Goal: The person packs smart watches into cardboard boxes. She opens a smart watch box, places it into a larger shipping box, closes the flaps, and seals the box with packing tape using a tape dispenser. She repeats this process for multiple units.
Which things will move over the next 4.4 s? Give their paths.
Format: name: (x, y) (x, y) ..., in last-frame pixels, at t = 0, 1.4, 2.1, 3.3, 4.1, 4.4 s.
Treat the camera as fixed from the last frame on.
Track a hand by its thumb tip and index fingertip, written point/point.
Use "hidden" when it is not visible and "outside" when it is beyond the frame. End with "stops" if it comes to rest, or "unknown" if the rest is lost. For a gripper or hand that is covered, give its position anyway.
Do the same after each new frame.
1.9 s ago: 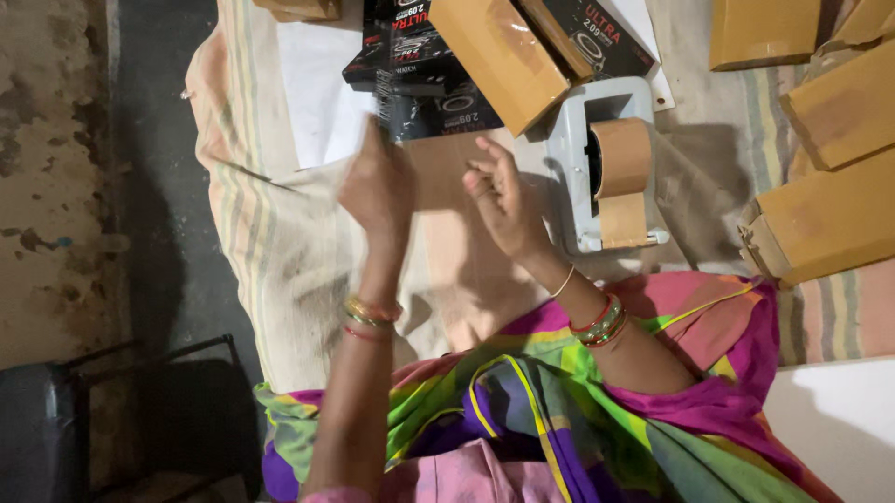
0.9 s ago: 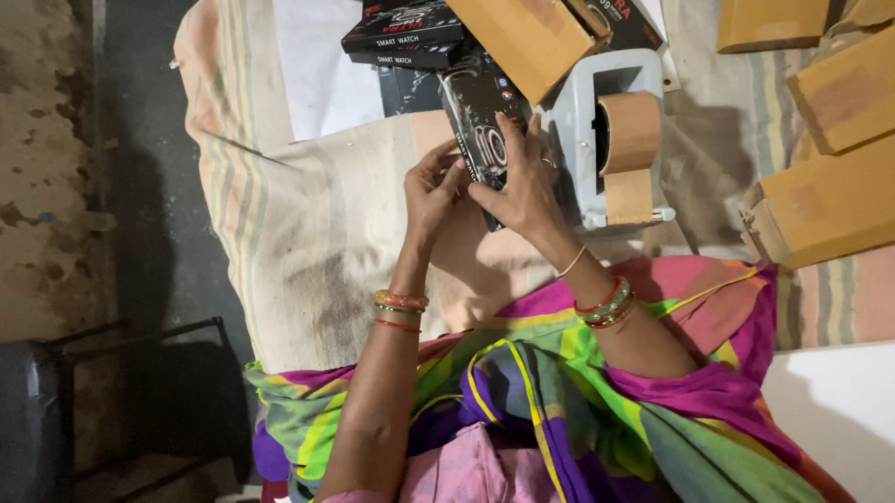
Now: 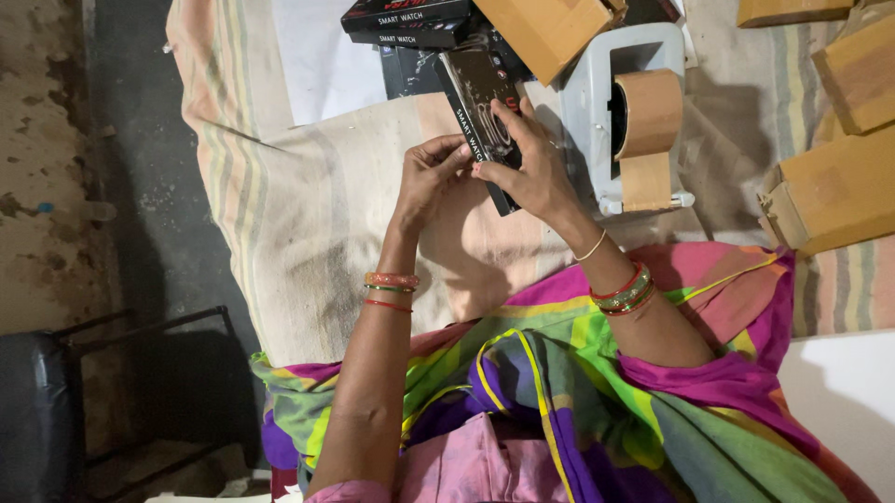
black smart watch box (lid): (488, 126) (488, 125) (518, 95) (516, 96) (516, 105) (519, 105)
white tray with smart watch: hidden (467, 144) (481, 135) (463, 136) (459, 134) (426, 145)
left hand: (465, 147)/(474, 140) (458, 143)/(463, 119) (459, 138)/(457, 118) (420, 129)/(427, 118) (413, 130)/(424, 122) (401, 123)/(428, 134)
right hand: (479, 172)/(499, 103) (483, 169)/(502, 95) (518, 131)/(517, 82) (545, 140)/(514, 82) (550, 139)/(520, 72) (553, 136)/(526, 68)

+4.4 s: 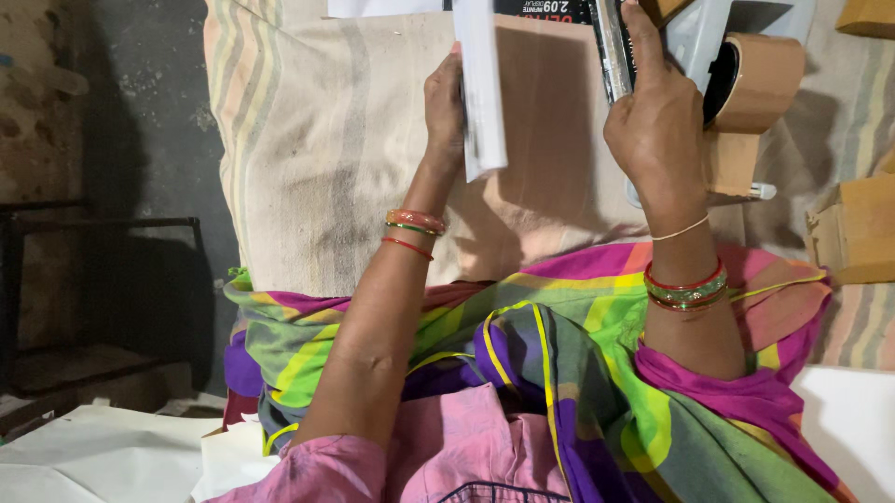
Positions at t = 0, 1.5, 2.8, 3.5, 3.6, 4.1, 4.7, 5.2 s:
black smart watch box (lid): (611, 49) (614, 51) (617, 51) (617, 50) (622, 48) (564, 72) (552, 80) (536, 92)
white tray with smart watch: (480, 81) (526, 76) (531, 83) (539, 88) (540, 84) (500, 48) (514, 79) hidden
left hand: (458, 48)/(483, 69) (481, 48)/(500, 55) (499, 94)/(508, 61) (509, 92)/(522, 55) (508, 85)/(515, 46) (507, 53)/(517, 39) (502, 56)/(527, 62) (447, 38)/(490, 18)
right hand: (636, 95)/(637, 2) (639, 88)/outside (581, 80)/outside (607, 92)/outside (624, 83)/outside (536, 129)/(586, 61) (537, 130)/(571, 38) (537, 158)/(547, 50)

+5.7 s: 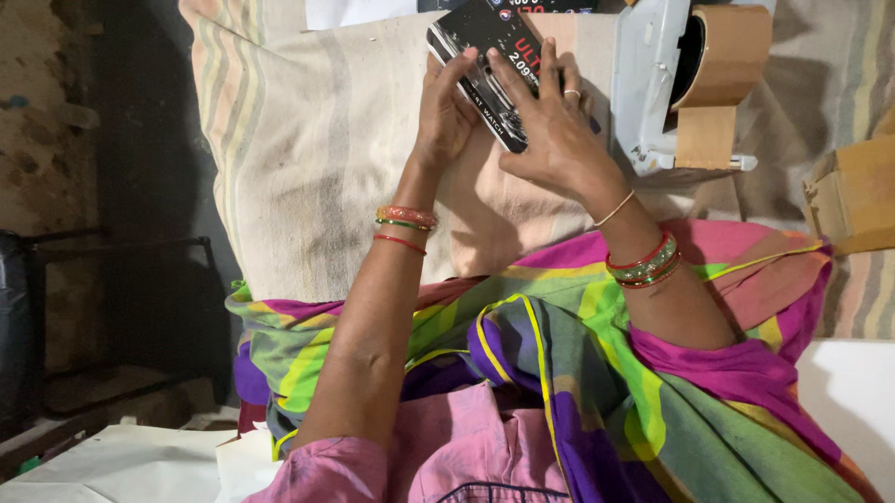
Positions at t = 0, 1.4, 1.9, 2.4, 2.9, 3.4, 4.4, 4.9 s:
black smart watch box (lid): (506, 73) outside outside outside outside outside outside outside
brown cardboard shipping box: hidden hidden outside (574, 49) (559, 60) (509, 91) (526, 90) (511, 74)
right hand: (503, 160)/(496, 55) outside outside outside outside (653, 16)/outside (596, 32)/outside (602, 39)/outside

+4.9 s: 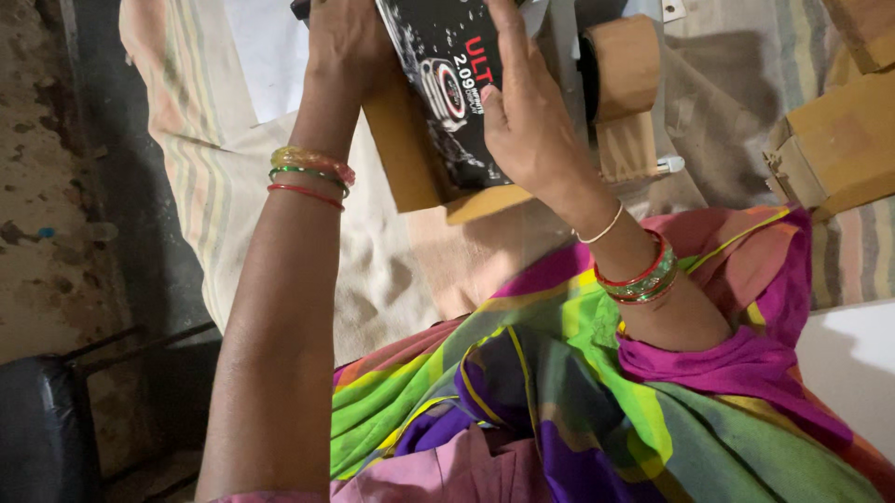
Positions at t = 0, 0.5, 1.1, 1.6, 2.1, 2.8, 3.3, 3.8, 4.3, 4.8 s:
black smart watch box (lid): (454, 84) (466, 101) (465, 102) (468, 107) (478, 112) (478, 112) (478, 112) (478, 112) hidden hidden
brown cardboard shipping box: (441, 119) (457, 114) (463, 114) (461, 113) (458, 107) (458, 102) (461, 101) (464, 98) (470, 93) (440, 90)
left hand: (399, 20)/(383, 22) (371, 11)/(370, 7) (419, 34)/(415, 32) (439, 63)/(441, 55) (483, 73)/(460, 53) (479, 162)/(465, 73) (471, 127)/(453, 25) (425, 88)/(404, 42) (459, 56)/(429, 14) (406, 51)/(351, 46)
right hand: (488, 88)/outside (513, 104)/(492, 27) (497, 168)/(481, 143) (499, 148)/(471, 139) (493, 198)/(499, 163) (528, 140)/(522, 95) (517, 126)/(532, 84) (504, 132)/(510, 104) (479, 223)/(496, 86) (522, 107)/(497, 74)

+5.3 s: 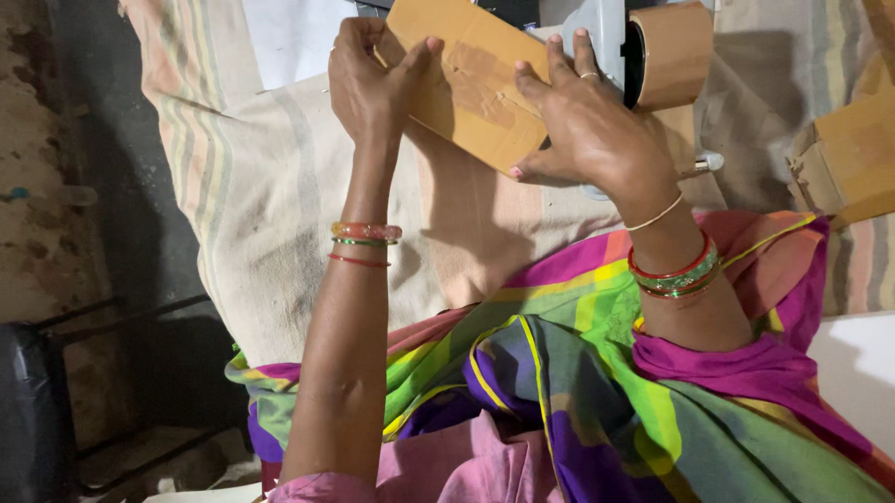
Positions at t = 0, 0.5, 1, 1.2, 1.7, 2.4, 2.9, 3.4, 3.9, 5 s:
brown cardboard shipping box: (468, 81) (463, 93) (480, 97) (475, 96) (477, 99) (485, 109) (463, 108) (463, 103) (472, 95) (482, 96)
strip of brown packing tape: hidden hidden (695, 171) (691, 174) (682, 220) (662, 239) (395, 139) (411, 122) hidden (424, 118)
left hand: (438, 34)/(379, 22) (489, 109)/(469, 61) (526, 111)/(477, 53) (523, 110)/(475, 53) (522, 109)/(472, 53) (493, 126)/(434, 33) (483, 124)/(421, 27) (484, 121)/(428, 27) (459, 108)/(457, 42) (431, 39)/(394, 26)
right hand: (522, 178)/(520, 66) (539, 162)/(516, 105) (673, 116)/(702, 125) (679, 127)/(683, 131) (689, 180)/(687, 194) (683, 199)/(692, 196) (481, 105)/(495, 89) (490, 96)/outside (461, 164)/(472, 85) (467, 176)/(538, 94)

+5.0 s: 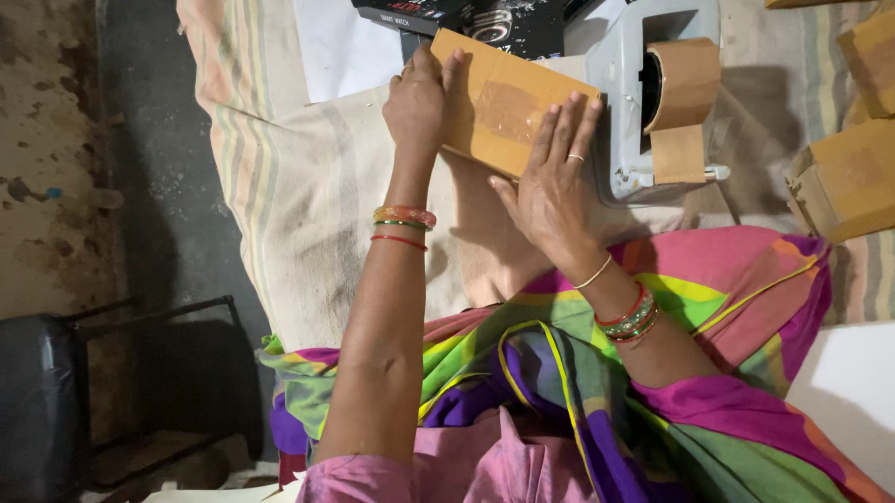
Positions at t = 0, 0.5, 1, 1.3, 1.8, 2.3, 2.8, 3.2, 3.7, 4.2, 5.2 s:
brown cardboard shipping box: (510, 105) (501, 108) (472, 93) (466, 92) (293, 19) (300, 13) (300, 21) (304, 19) (304, 19) (307, 19) outside
black smart watch box: (406, 14) (406, 14) (406, 14) (406, 14) (406, 14) (406, 14) (406, 14) (424, 4) outside outside outside
left hand: (460, 55)/(425, 42) (432, 77)/(423, 94) (419, 108)/(416, 138) (408, 113)/(411, 137) (276, 74)/(286, 63) (282, 18)/(303, 20) (330, 24)/(331, 40) outside/(378, 1) outside/(396, 12) (308, 26)/(328, 38) (423, 79)/(410, 74)
right hand: (490, 179)/(561, 106) (505, 175)/(571, 87) (551, 140)/(594, 74) (558, 126)/(594, 73) (552, 125)/(575, 80) (547, 127)/(567, 83) (545, 130)/(562, 87) (545, 129)/(560, 83) (545, 124)/(560, 76) (541, 127)/(558, 80) outside

